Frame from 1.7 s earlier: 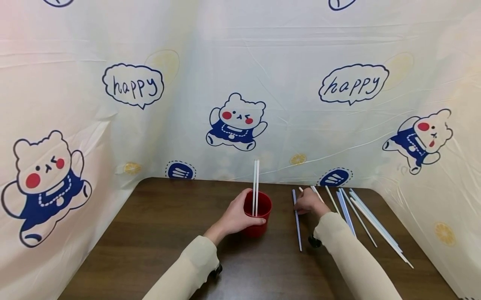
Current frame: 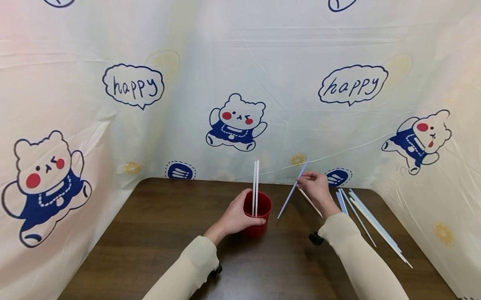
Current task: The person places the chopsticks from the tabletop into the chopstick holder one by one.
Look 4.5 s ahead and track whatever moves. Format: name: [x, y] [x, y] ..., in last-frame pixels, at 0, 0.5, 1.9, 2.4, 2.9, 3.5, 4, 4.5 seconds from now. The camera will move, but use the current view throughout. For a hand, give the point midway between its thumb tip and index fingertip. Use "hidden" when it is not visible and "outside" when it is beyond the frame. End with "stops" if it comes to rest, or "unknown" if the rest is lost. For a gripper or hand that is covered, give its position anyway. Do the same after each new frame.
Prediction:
lavender-blue chopstick: [292, 190] [292, 182] [279, 179] [271, 182] [266, 185] [263, 187] [261, 188] [258, 188]
right hand: [292, 177] [291, 170] [279, 168] [268, 173] [261, 179] [255, 184] [255, 186] [258, 181]

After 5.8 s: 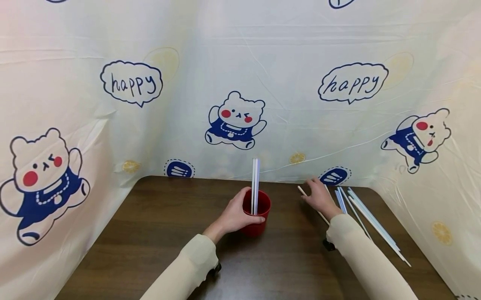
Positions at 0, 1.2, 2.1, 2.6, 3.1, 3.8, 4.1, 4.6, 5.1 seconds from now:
white chopstick: [319, 212] [322, 211] [319, 213] [314, 214] [308, 215] [300, 210] [296, 204] [290, 194] [288, 183]
right hand: [296, 190] [309, 202] [309, 202] [308, 205] [303, 205] [295, 199] [293, 192] [289, 181] [289, 170]

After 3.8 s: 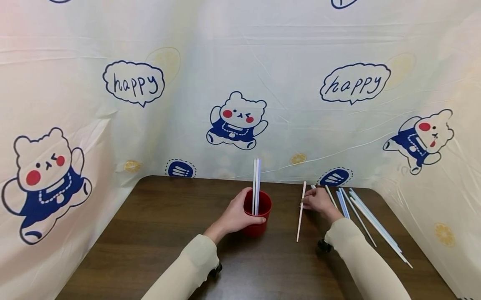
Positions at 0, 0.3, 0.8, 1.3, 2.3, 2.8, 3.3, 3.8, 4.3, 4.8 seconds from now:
white chopstick: [301, 211] [298, 205] [292, 195] [291, 183] [288, 173] [284, 176] [277, 181] [273, 183] [269, 185] [266, 187]
right hand: [296, 199] [295, 192] [290, 182] [290, 170] [288, 160] [283, 167] [275, 171] [269, 177] [263, 181] [260, 184]

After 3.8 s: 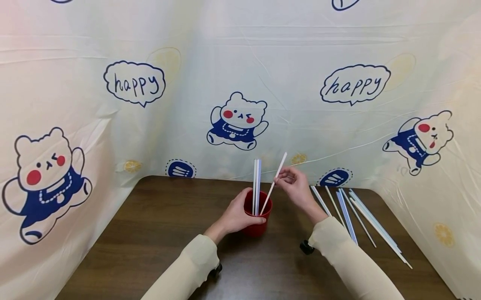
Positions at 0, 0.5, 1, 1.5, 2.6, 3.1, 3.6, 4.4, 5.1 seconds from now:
white chopstick: [274, 183] [269, 186] [266, 187] [263, 187] stops
right hand: [269, 177] [263, 182] [260, 184] [256, 185] [259, 183] [274, 180] [291, 187] [307, 198] [314, 202]

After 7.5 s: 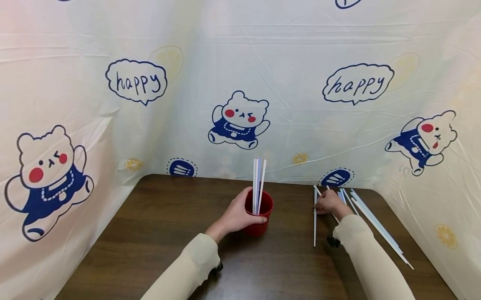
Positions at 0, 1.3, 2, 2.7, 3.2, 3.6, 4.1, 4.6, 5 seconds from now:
pale blue chopstick: [315, 216] [298, 199] [297, 176] [296, 168] [290, 171] [280, 178] [271, 183] [268, 185] [267, 187]
right hand: [309, 207] [297, 187] [297, 165] [296, 157] [289, 161] [278, 169] [267, 179] [262, 183] [260, 186]

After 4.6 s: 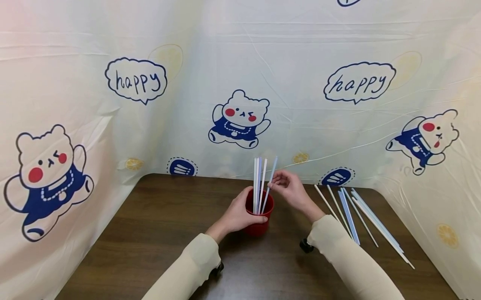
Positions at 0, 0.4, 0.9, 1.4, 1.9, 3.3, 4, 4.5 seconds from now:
right hand: [263, 183] [261, 186] [257, 185] [264, 179] [277, 182] [318, 201] [323, 204] [323, 205]

